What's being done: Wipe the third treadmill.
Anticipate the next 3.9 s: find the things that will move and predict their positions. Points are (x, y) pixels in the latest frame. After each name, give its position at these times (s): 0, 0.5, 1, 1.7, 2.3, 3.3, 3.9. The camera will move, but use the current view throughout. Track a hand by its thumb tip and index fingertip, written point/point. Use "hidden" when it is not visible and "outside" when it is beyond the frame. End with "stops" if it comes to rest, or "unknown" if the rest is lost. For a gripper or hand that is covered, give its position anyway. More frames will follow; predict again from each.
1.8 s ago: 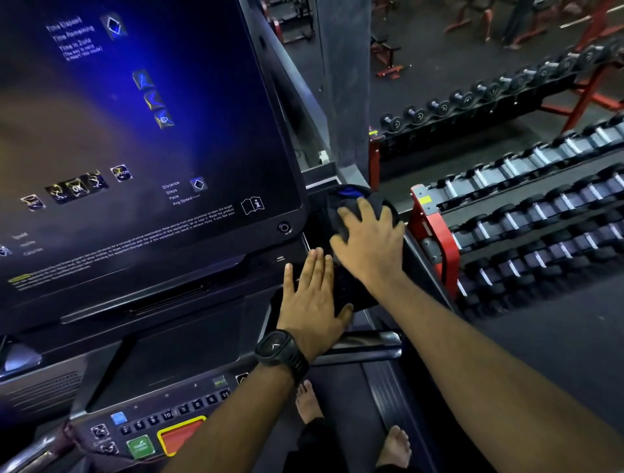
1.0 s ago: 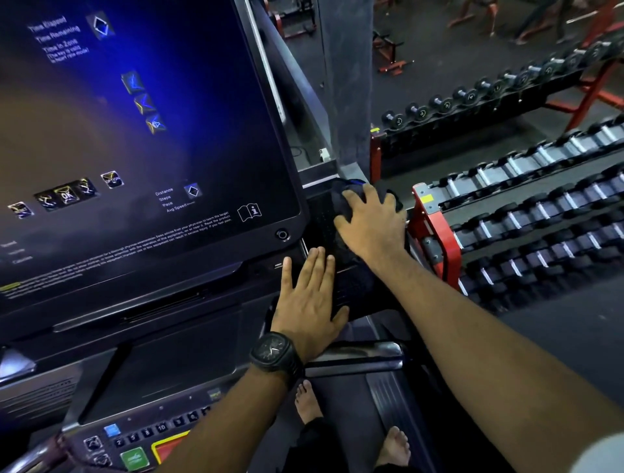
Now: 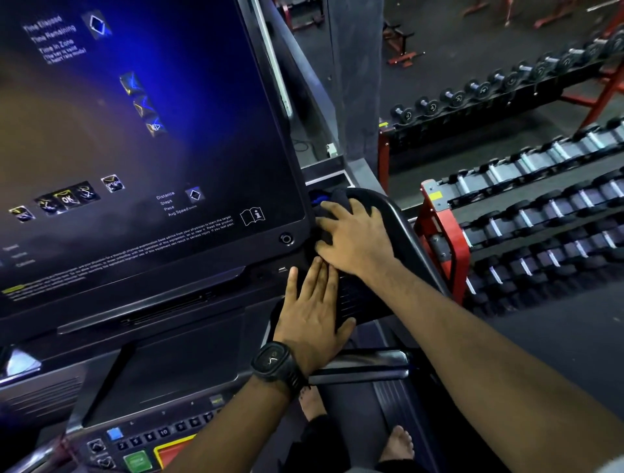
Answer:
dark gray cleaning cloth: (333, 205) (351, 194) (384, 205) (380, 205) (378, 200) (423, 238) (443, 282)
left hand: (356, 309)/(333, 256) (357, 313)/(334, 260) (358, 313)/(335, 259) (364, 312)/(339, 254) (376, 311)/(356, 252) (392, 300)/(377, 244) (397, 305)/(389, 249)
right hand: (314, 241)/(312, 215) (329, 221)/(335, 194) (356, 223)/(377, 199) (355, 226)/(370, 199) (345, 223)/(363, 193) (390, 258)/(420, 230) (423, 280)/(463, 277)

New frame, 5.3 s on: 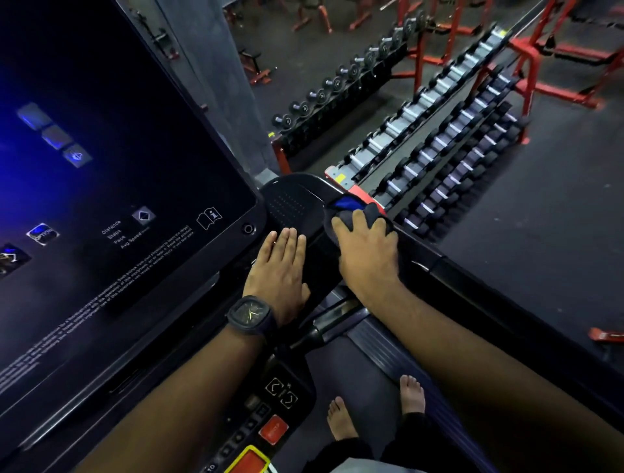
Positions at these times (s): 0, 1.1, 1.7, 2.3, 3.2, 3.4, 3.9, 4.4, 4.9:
dark gray cleaning cloth: (355, 216) (325, 251) (339, 255) (334, 237) (332, 254) (342, 240) (331, 268) (335, 248) (336, 250)
left hand: (308, 275)/(300, 228) (266, 285)/(278, 239) (267, 287)/(280, 243) (269, 287)/(282, 242) (267, 289)/(282, 244) (267, 288)/(280, 242) (268, 291)/(283, 242) (272, 281)/(285, 241) (271, 276)/(286, 238)
right hand: (347, 253)/(339, 213) (296, 259)/(326, 243) (321, 254)/(351, 249) (312, 242)/(338, 225) (307, 256)/(337, 248) (319, 242)/(346, 231) (310, 263)/(340, 261) (311, 249)/(338, 240) (309, 253)/(339, 243)

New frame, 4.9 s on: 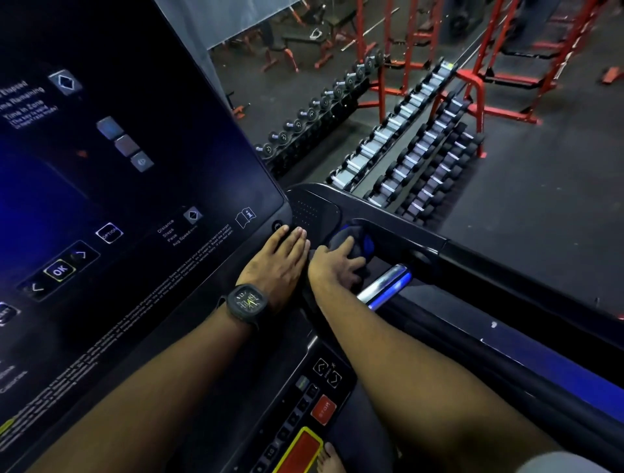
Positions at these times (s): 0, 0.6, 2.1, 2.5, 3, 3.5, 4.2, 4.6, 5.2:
dark gray cleaning cloth: (351, 244) (352, 217) (426, 232) (357, 269) (351, 288) (345, 287) (344, 300) (351, 297) (358, 294)
left hand: (301, 267)/(311, 233) (323, 269)/(324, 229) (323, 266)/(322, 230) (314, 265)/(319, 234) (309, 287)/(307, 259) (306, 304)/(296, 283) (314, 313)/(292, 291) stops
right hand: (328, 249)/(352, 238) (357, 248)/(338, 220) (396, 263)/(383, 245) (351, 284)/(350, 266) (334, 304)/(341, 291) (328, 301)/(334, 293) (331, 301)/(338, 294) (339, 297)/(345, 288) (342, 290)/(348, 282)

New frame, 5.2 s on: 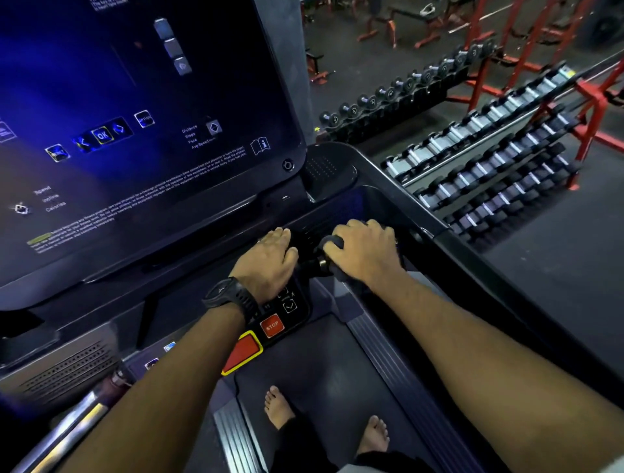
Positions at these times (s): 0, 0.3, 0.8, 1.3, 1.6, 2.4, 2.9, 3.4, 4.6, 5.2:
dark gray cleaning cloth: (343, 250) (352, 240) (367, 238) (367, 245) (364, 246) (362, 242) (345, 244) (333, 260) (351, 206) (364, 207)
left hand: (293, 247)/(285, 227) (294, 247)/(286, 227) (294, 248)/(287, 229) (293, 247)/(286, 227) (294, 247)/(286, 228) (294, 245)/(288, 226) (291, 243)/(287, 227) (290, 245)/(288, 229) (288, 204)/(307, 174) (294, 208)/(312, 177)
right hand: (328, 240)/(338, 238) (339, 244)/(349, 236) (353, 251)/(361, 240) (357, 236)/(366, 234) (353, 234)/(360, 237) (326, 249)/(338, 252) (307, 247)/(320, 248) (301, 249)/(324, 242) (331, 205)/(355, 212) (353, 203)/(376, 212)

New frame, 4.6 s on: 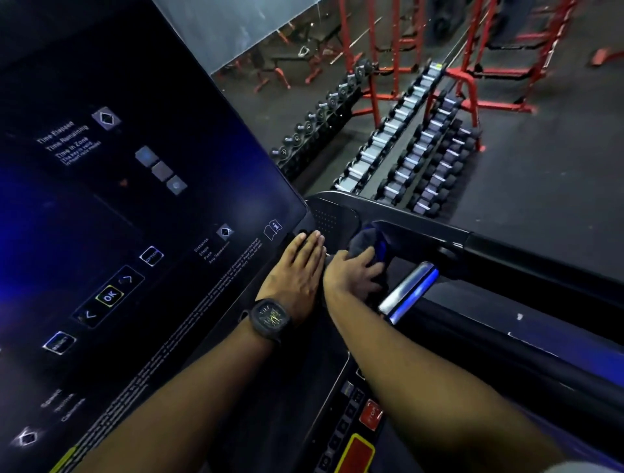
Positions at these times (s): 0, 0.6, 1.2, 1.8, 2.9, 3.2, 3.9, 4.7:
dark gray cleaning cloth: (367, 248) (377, 243) (370, 245) (369, 237) outside outside outside outside
left hand: (320, 275)/(326, 238) (325, 276)/(330, 239) (326, 278)/(333, 241) (326, 278)/(332, 242) (610, 299)/outside outside outside outside
right hand: (348, 255)/(371, 251) (367, 243)/(389, 243) (351, 247)/(374, 241) (370, 238)/(383, 229) outside outside outside outside

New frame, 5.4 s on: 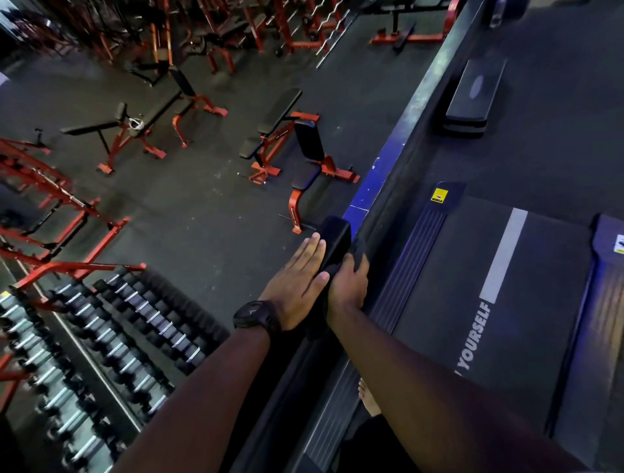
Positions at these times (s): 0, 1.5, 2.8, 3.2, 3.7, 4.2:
dark gray cleaning cloth: (349, 261) (335, 263) (327, 294) (325, 291) (324, 290) (316, 313)
left hand: (326, 270)/(320, 239) (309, 292)/(305, 265) (303, 313)/(295, 279) (299, 317)/(293, 284) (295, 322)/(290, 290) (289, 330)/(284, 298)
right hand: (351, 254)/(359, 248) (323, 270)/(340, 254) (323, 295)/(335, 284) (314, 297)/(328, 281) (320, 293)/(334, 280) (303, 314)/(323, 297)

